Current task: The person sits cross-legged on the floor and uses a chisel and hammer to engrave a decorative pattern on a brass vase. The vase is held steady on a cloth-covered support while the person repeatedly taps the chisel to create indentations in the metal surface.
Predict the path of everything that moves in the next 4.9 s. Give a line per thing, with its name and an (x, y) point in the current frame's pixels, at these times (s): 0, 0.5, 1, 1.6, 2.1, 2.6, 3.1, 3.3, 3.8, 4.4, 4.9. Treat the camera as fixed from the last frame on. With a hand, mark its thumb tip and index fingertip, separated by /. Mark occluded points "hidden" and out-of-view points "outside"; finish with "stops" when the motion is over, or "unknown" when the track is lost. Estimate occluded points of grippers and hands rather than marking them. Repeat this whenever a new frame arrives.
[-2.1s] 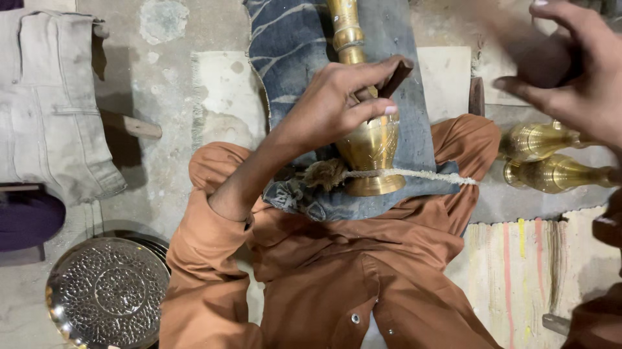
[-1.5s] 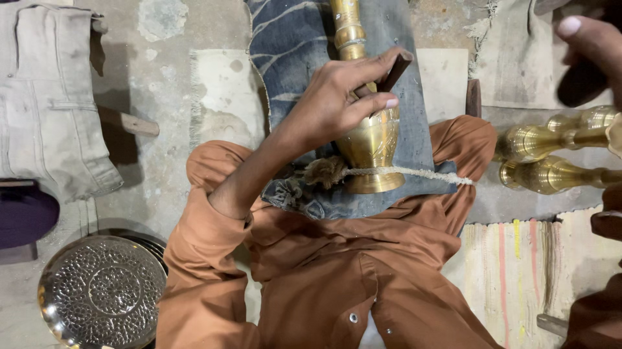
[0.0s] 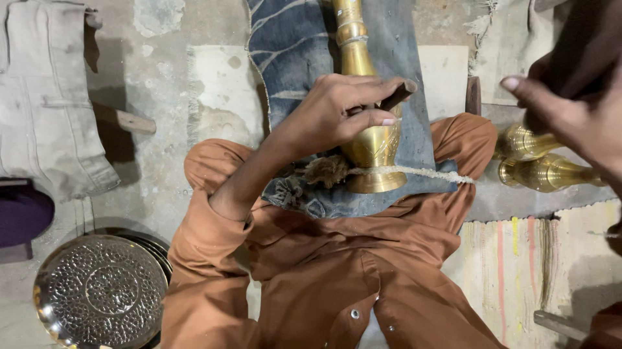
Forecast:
small metal chisel: (397, 96) (399, 98) (398, 101) (393, 112) (386, 118) (380, 124) (378, 120) (377, 128) (367, 139) (342, 97) (340, 93)
tapered wooden mallet stick: (578, 53) (493, 73) (544, 61) (470, 93) (544, 80) (573, 78) (608, 101) (504, 98) (501, 63) (467, 52) (547, 5)
left hand: (391, 119)/(401, 80) (395, 120)/(406, 83) (392, 124)/(407, 88) (388, 132)/(397, 108) (380, 140)/(389, 115) (375, 145)/(386, 121) (375, 142)/(386, 113) (373, 149)/(387, 126) (364, 150)/(374, 135) (363, 105)/(356, 95) (359, 102)/(350, 96)
right hand: (513, 90)/(557, 22) (522, 90)/(562, 34) (510, 94)/(543, 55) (507, 111)/(524, 53) (520, 114)/(533, 59) (510, 110)/(516, 65) (552, 71)/(555, 75) (524, 88)/(527, 79) (508, 116)/(517, 48) (534, 63)/(528, 12) (496, 29)/outside

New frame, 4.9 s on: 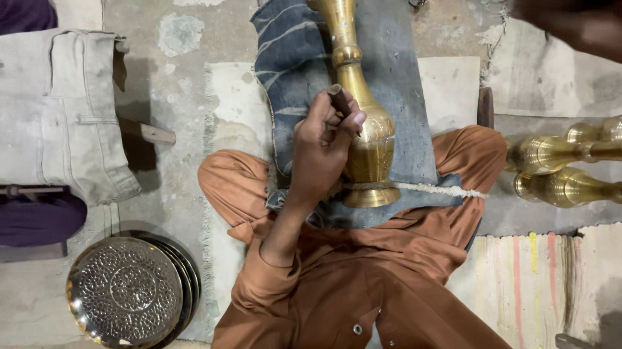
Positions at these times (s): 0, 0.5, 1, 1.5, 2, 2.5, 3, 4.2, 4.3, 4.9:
small metal chisel: (342, 104) (337, 105) (336, 109) (336, 113) (339, 123) (335, 127) (336, 137) (341, 149) (342, 141) (340, 139)
tapered wooden mallet stick: (554, 12) (459, 11) (470, 14) (482, 16) (474, 24) (353, 48) (368, 93) (367, 112) (427, 37) (331, 40)
left hand: (360, 113)/(352, 107) (356, 114)/(350, 113) (356, 117)/(349, 115) (356, 120)/(348, 122) (360, 126)/(351, 128) (355, 130)/(346, 135) (353, 133)/(342, 138) (360, 140)/(345, 138) stops
right hand: (502, 37)/(489, 8) (453, 41)/(444, 17) (453, 42)/(432, 11) (454, 41)/(449, 24) (455, 50)/(442, 32) (448, 60)/(434, 36) (454, 68)/(439, 40) (463, 81)/(443, 39) (453, 77)/(449, 47) (468, 72)/(427, 50)

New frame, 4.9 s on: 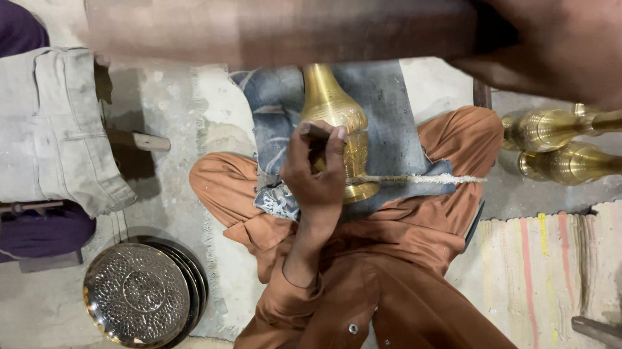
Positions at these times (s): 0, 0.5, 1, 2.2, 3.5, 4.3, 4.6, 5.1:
small metal chisel: (319, 133) (326, 138) (329, 140) (308, 116) (312, 116) (311, 125) (314, 133) (317, 132)
tapered wooden mallet stick: (296, 31) (329, 62) (380, 81) (572, 59) (336, 59) (345, 54) (340, 92) (315, 79)
left hand: (339, 130)/(327, 133) (344, 136)/(330, 136) (347, 138)/(332, 137) (328, 122)/(309, 95) (335, 120)/(319, 119) (333, 126)/(317, 121) (333, 129)/(321, 129) (338, 130)/(325, 130)
right hand: (445, 51)/(398, 32) (490, 68)/(425, 47) (476, 80)/(428, 36) (500, 121)/(503, 64) (451, 62)/(423, 18) (412, 63)/(369, 42) (427, 57)/(404, 25) (447, 62)/(401, 30)

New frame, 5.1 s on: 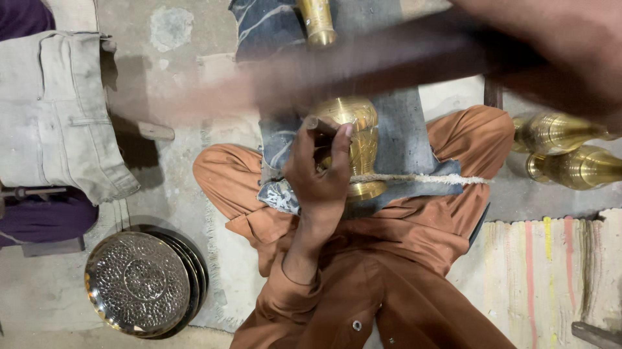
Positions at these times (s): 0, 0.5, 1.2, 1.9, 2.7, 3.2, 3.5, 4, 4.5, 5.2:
small metal chisel: (325, 128) (328, 134) (332, 137) (336, 146) (307, 111) (377, 96) (390, 102) (394, 104) stops
tapered wooden mallet stick: (326, 73) (305, 62) (311, 56) (370, 108) (557, 59) (507, 100) (552, 91) (476, 91) (477, 85) (597, 63)
left hand: (346, 126)/(333, 126) (349, 133)/(335, 131) (352, 136)/(339, 136) (357, 139)/(341, 137) (333, 126)/(313, 93) (382, 127)/(395, 79) (389, 127)/(407, 81) (390, 130)/(410, 90) stops
right hand: (463, 60)/(417, 25) (475, 83)/(425, 25) (494, 78)/(452, 20) (498, 79)/(464, 41) (546, 124)/(551, 106) (544, 154)/(571, 119) (533, 134)/(577, 89) (509, 122)/(545, 69) (508, 124)/(552, 75) (529, 126)/(566, 97)

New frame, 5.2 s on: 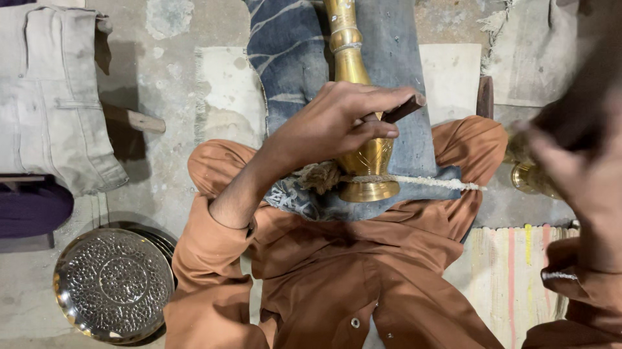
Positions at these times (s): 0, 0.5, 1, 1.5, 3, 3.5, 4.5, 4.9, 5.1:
small metal chisel: (401, 110) (397, 113) (390, 121) (379, 129) (371, 92) (374, 94) (377, 96) (380, 101) (381, 103)
tapered wooden mallet stick: (588, 82) (546, 89) (532, 90) (542, 86) (478, 67) (534, 45) (508, 46) (535, 50) (543, 50)
left hand: (397, 136)/(418, 92) (389, 140)/(412, 104) (382, 141)/(406, 106) (372, 148)/(389, 121) (380, 114)/(370, 70) (384, 118)/(379, 80) (385, 120)/(382, 83) (388, 127)/(387, 82) (386, 131)/(389, 89)
right hand: (523, 137)/(559, 112) (500, 137)/(535, 119) (501, 141)/(539, 99) (501, 143)/(565, 77) (557, 104)/(563, 50) (532, 83)/(550, 30) (525, 100)/(516, 38) (513, 104)/(535, 42) (506, 101)/(534, 31)

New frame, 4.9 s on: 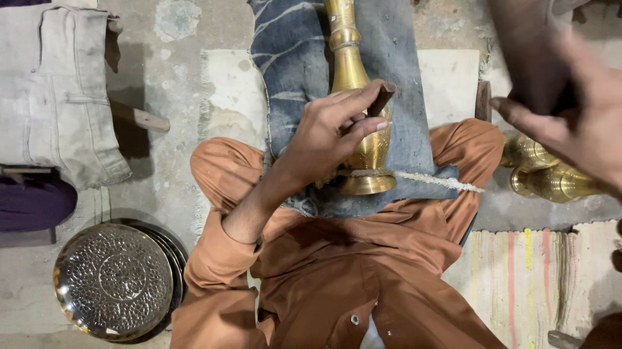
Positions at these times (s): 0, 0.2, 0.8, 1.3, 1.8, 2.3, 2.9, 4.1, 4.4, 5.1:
small metal chisel: (379, 101) (380, 103) (389, 112) (398, 122) (401, 126) (408, 153) (396, 118) (348, 115) (333, 117) (322, 129)
tapered wooden mallet stick: (530, 53) (536, 52) (486, 86) (558, 77) (604, 109) (568, 151) (516, 110) (425, 30) (345, 31) (313, 84)
left hand: (386, 126)/(386, 83) (385, 130)/(387, 89) (390, 137)/(402, 96) (389, 143)/(402, 120) (391, 146)/(417, 115) (384, 159)/(417, 148) (390, 143)/(416, 107) (363, 130)/(355, 111) (351, 127)/(341, 107) (341, 132)/(328, 120)
right hand: (510, 107)/(530, 46) (503, 103)/(528, 34) (507, 126)/(535, 75) (498, 143)/(516, 100) (537, 150)/(567, 139) (485, 171)/(522, 153) (523, 162)/(577, 127) (486, 80)/(458, 17) (445, 50)/(401, 15) (393, 45)/(357, 31)

